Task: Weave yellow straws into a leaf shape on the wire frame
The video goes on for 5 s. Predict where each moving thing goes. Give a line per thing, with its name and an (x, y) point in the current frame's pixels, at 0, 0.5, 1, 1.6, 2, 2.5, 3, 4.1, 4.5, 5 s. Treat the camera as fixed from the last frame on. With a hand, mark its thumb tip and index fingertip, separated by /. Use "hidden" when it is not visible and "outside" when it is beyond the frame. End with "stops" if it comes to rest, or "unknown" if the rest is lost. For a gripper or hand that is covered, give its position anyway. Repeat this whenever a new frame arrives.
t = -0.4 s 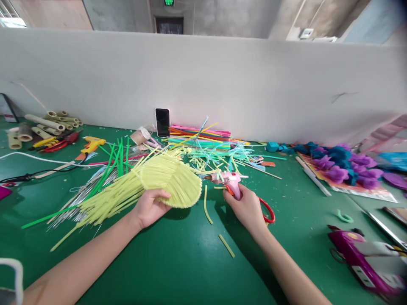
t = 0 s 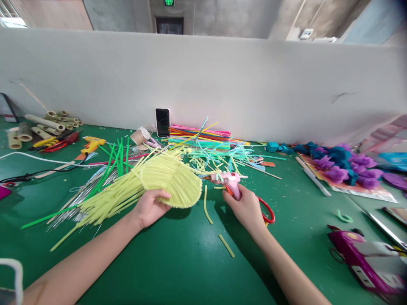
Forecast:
yellow woven leaf on wire frame: (172, 182) (172, 182) (172, 182) (172, 182) (172, 182) (172, 182) (172, 182) (171, 181) (172, 182) (176, 189)
pink glue gun: (229, 180) (229, 181) (229, 181) (229, 180) (229, 180) (229, 181) (228, 181) (229, 181) (229, 181) (268, 180)
right hand: (226, 192)/(232, 199) (226, 193)/(232, 198) (226, 193)/(232, 198) (226, 193)/(231, 198) (226, 192)/(232, 199) (225, 192)/(232, 199) (225, 192)/(232, 199) (225, 193)/(232, 199) (225, 192)/(232, 199) (263, 185)/(270, 191)

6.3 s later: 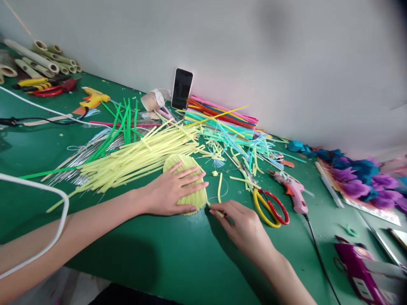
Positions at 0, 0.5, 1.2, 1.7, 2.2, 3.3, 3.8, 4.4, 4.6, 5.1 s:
yellow woven leaf on wire frame: (186, 184) (185, 184) (183, 183) (183, 183) (185, 188) (187, 186) (190, 185) (196, 203) stops
left hand: (196, 210)/(209, 184) (196, 210)/(209, 189) (195, 210)/(203, 195) (195, 211)/(208, 194) (189, 176)/(193, 156) (180, 152)/(176, 149) (180, 153)/(174, 149) (195, 178)/(188, 180) stops
right hand: (217, 212)/(210, 209) (213, 208)/(207, 207) (209, 204)/(205, 205) (205, 193)/(204, 200) (218, 212)/(218, 207) (224, 200)/(214, 193) (223, 196)/(216, 199) (236, 189)/(223, 194) (237, 188)/(226, 192) (237, 189)/(223, 190)

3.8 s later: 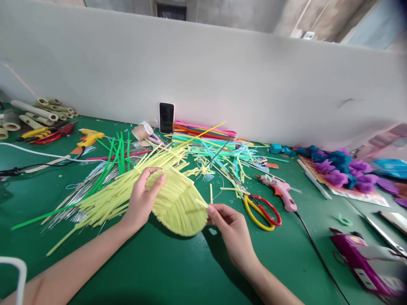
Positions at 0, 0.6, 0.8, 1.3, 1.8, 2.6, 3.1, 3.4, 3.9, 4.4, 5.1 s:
yellow woven leaf on wire frame: (179, 203) (187, 219) (188, 221) (187, 221) (187, 225) (193, 232) (192, 232) (190, 226) (199, 215) stops
left hand: (166, 176)/(162, 173) (183, 196)/(179, 198) (184, 196)/(179, 197) (183, 197)/(179, 197) (184, 202)/(181, 204) (190, 211)/(194, 201) (190, 210)/(193, 203) (186, 202)/(189, 196) (180, 190)/(186, 194) (178, 191)/(182, 190) (178, 193)/(175, 195)
right hand: (209, 208)/(205, 212) (220, 199)/(212, 206) (221, 198)/(214, 204) (221, 199)/(211, 202) (215, 202)/(213, 208) (210, 206)/(208, 212) (212, 207)/(208, 214) (222, 204)/(210, 211) (231, 200)/(218, 202) (228, 199)/(215, 200) (226, 199)/(218, 201)

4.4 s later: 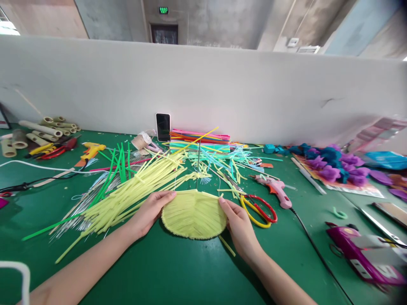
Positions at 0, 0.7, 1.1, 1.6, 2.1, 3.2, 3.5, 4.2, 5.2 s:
yellow woven leaf on wire frame: (194, 215) (195, 217) (195, 218) (193, 239) (193, 250) (190, 237) (193, 220) (191, 212) (189, 232)
red and yellow scissors: (248, 200) (248, 200) (248, 200) (248, 200) (248, 200) (245, 198) (244, 199) hidden (221, 205)
left hand: (176, 194)/(180, 193) (176, 197)/(174, 198) (177, 198)/(172, 201) (174, 192)/(187, 199) (185, 214)/(191, 212) (181, 200)/(177, 216) (178, 196)/(180, 202) (173, 195)/(180, 189) (174, 215)/(189, 195)
right hand: (222, 199)/(211, 201) (220, 199)/(213, 201) (220, 201)/(219, 206) (216, 202)/(211, 208) (214, 202)/(206, 209) (246, 198)/(247, 189) (250, 205)/(250, 193) unknown

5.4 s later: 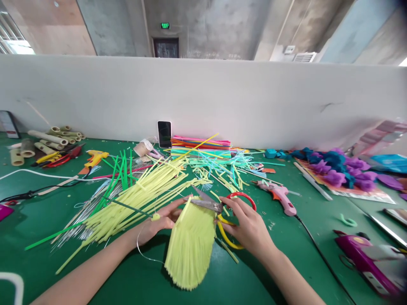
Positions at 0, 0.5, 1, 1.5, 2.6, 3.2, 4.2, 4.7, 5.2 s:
yellow woven leaf on wire frame: (190, 242) (189, 248) (187, 249) (187, 246) (178, 254) (178, 258) (176, 262) (175, 264) (198, 227)
red and yellow scissors: (223, 211) (223, 213) (222, 215) (218, 208) (231, 205) stops
left hand: (174, 226)/(190, 201) (170, 225)/(190, 200) (170, 225)/(190, 200) (173, 215)/(186, 195) (178, 221)/(185, 220) (179, 225)/(187, 224) (179, 229)/(185, 231) (184, 224)/(178, 232) (166, 145)/(160, 136)
right hand: (221, 218)/(221, 200) (225, 218)/(219, 203) (228, 215)/(219, 206) (220, 204)/(220, 207) (205, 201)/(204, 207) (196, 210)/(197, 217) (195, 217)/(197, 222) (189, 218)/(193, 225) (219, 189)/(218, 196)

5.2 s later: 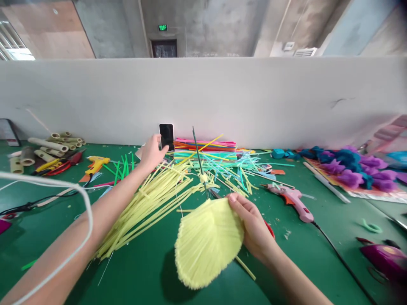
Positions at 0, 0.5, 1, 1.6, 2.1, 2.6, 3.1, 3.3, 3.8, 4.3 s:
yellow woven leaf on wire frame: (209, 242) (215, 221) (216, 216) (202, 198) (184, 214) (183, 215) (180, 216) (179, 217) (167, 228) (170, 234)
red and yellow scissors: (268, 228) (268, 228) (268, 228) (268, 228) (268, 228) (268, 228) (268, 228) (236, 215) (238, 216) hidden
left hand: (169, 149)/(162, 140) (175, 136)/(159, 125) (182, 131)/(167, 118) (172, 187)/(185, 181) (175, 199)/(182, 197) (175, 198)/(184, 197) (173, 196)/(184, 200) (172, 196)/(185, 202) (167, 191)/(181, 198) (169, 194)/(182, 205)
right hand: (230, 198)/(228, 205) (234, 193)/(231, 202) (237, 189)/(234, 198) (231, 197)/(228, 195) (211, 218)/(209, 218) (204, 225)/(209, 235) (230, 229)/(229, 228) (246, 224)/(240, 210) (241, 223)/(240, 209) unknown

